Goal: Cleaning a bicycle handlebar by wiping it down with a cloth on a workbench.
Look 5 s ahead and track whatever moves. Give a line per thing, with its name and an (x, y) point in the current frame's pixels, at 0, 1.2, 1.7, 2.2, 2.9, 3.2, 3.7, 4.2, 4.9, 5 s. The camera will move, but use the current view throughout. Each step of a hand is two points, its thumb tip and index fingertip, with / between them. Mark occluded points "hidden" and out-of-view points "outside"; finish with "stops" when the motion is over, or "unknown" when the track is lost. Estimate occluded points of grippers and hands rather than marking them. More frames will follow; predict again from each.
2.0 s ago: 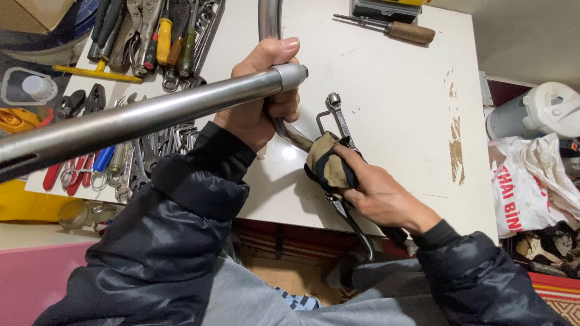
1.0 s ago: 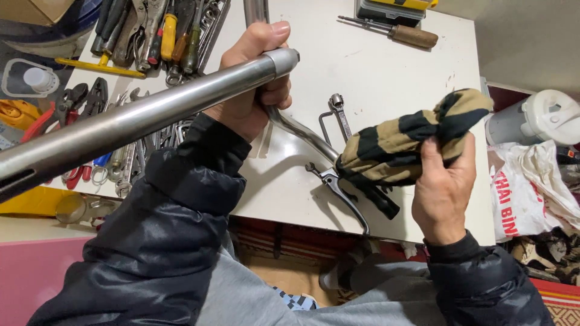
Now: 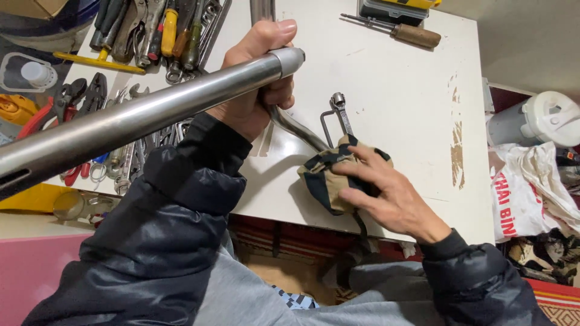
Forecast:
silver bicycle handlebar with stem: (283, 62) (287, 65) (297, 74) (290, 71) (268, 72) (276, 74) (262, 77) (304, 104) (297, 100) (291, 91)
tan and black striped cloth: (337, 176) (340, 186) (336, 179) (338, 180) (385, 164) (416, 137) (353, 172) (342, 183) (343, 183) (350, 184)
left hand: (282, 29)/(284, 53) (289, 31)/(289, 64) (299, 40)/(294, 65) (293, 35)/(289, 63) (269, 33)/(273, 53) (279, 36)/(277, 56) (261, 38)/(283, 53) (312, 71)/(320, 90) (303, 64)/(312, 83) (294, 56)/(302, 76)
right hand: (343, 196)/(334, 171) (356, 189)/(348, 174) (348, 180)/(351, 168) (355, 186)/(357, 170) (405, 165)/(397, 154) (459, 121)/(452, 92) (370, 169)/(356, 161) (353, 192)/(349, 178) (355, 189)/(350, 183) (362, 189)/(349, 182)

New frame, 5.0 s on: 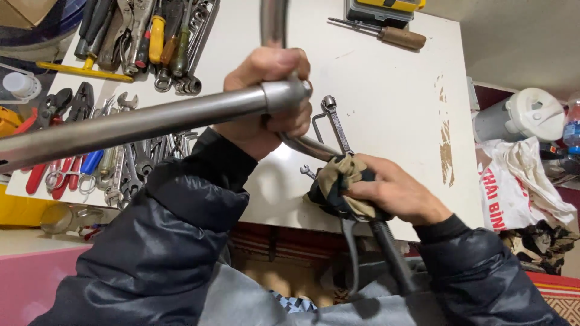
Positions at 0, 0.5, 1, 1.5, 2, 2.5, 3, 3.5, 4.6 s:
silver bicycle handlebar with stem: (281, 95) (247, 79) (236, 72) (250, 76) (235, 79) (240, 69) (232, 68) (224, 60) (222, 65)
tan and black striped cloth: (343, 186) (346, 176) (387, 152) (346, 190) (348, 191) (354, 177) (357, 195) (356, 163) (362, 189)
left hand: (282, 61)/(291, 81) (246, 39)/(272, 61) (232, 32)/(254, 53) (246, 39)/(264, 54) (233, 42)/(249, 59) (233, 35)/(249, 50) (217, 30)/(243, 49) (215, 27)/(232, 40) (198, 25)/(233, 40)
right hand: (354, 191)/(342, 184) (358, 182)/(342, 164) (410, 137)/(384, 115) (354, 201)/(347, 175) (355, 194)/(346, 156) (363, 182)/(369, 160) (363, 186)/(353, 171) (375, 170)/(382, 134) (364, 187)/(356, 168)

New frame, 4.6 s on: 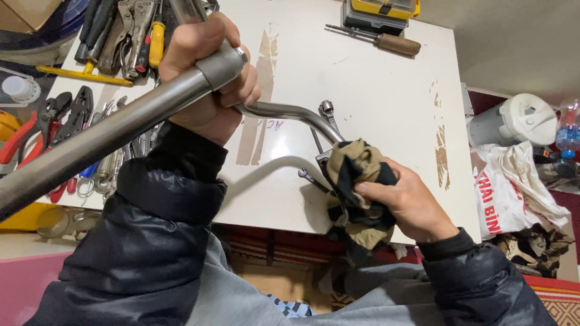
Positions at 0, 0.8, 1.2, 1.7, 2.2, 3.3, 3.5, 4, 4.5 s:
silver bicycle handlebar with stem: (220, 68) (219, 65) (200, 57) (198, 59) (238, 82) (246, 89) (245, 90) (244, 87) (233, 77)
tan and black striped cloth: (359, 192) (358, 189) (394, 156) (356, 174) (338, 172) (324, 157) (323, 160) (330, 154) (362, 182)
left hand: (197, 28)/(231, 43) (198, 31)/(226, 42) (182, 23)/(203, 39) (181, 23)/(202, 44) (238, 51)/(243, 63) (245, 55)/(248, 70) (244, 54)/(248, 69) (243, 54)/(254, 68) (223, 41)/(245, 54)
right hand: (361, 190)/(353, 171) (359, 188)/(351, 174) (424, 135)/(395, 128) (364, 183)/(362, 148) (354, 184)/(351, 144) (328, 162)/(348, 160) (334, 172)/(335, 150) (341, 164)/(352, 158) (370, 180)/(358, 165)

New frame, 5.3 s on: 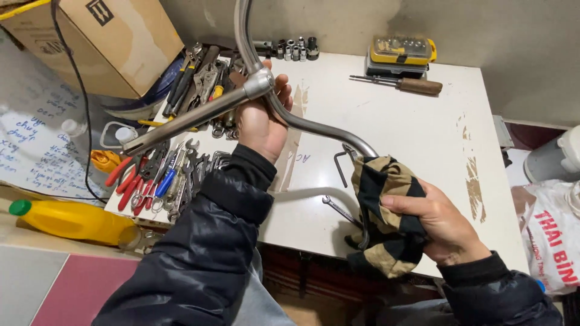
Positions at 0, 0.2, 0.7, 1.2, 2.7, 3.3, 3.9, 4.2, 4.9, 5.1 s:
silver bicycle handlebar with stem: (258, 83) (264, 80) (281, 74) (266, 78) (256, 77) (256, 80) (264, 84) (271, 85) (285, 87) (287, 86)
tan and black striped cloth: (385, 216) (395, 209) (405, 208) (408, 198) (354, 211) (392, 180) (397, 178) (405, 169) (415, 188) (420, 179)
left hand: (251, 72)/(267, 68) (257, 88)/(282, 79) (268, 80)/(290, 67) (242, 67)/(264, 47) (227, 69)/(249, 44) (219, 73)/(252, 56) (229, 77)/(260, 62) (236, 74)/(268, 60) (249, 74)/(284, 65) (251, 75)/(292, 61)
right hand: (387, 202)/(385, 183) (398, 195)/(391, 186) (409, 196)/(403, 184) (412, 200)/(404, 174) (358, 226)/(350, 222) (403, 177)/(405, 151) (398, 177)/(400, 149) (414, 160)/(401, 154) (431, 178)/(410, 162) (439, 187)/(434, 171)

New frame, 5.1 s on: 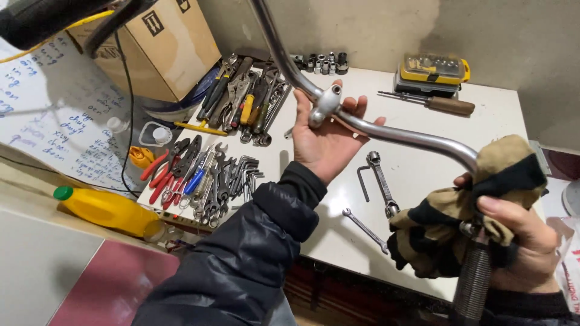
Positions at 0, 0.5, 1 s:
tan and black striped cloth: (462, 206) (478, 199) (480, 170)
left hand: (292, 90)/(333, 79) (304, 96)/(352, 95) (289, 99)/(355, 101)
right hand: (483, 217)/(479, 199) (508, 172)/(472, 158) (507, 128)/(482, 125)

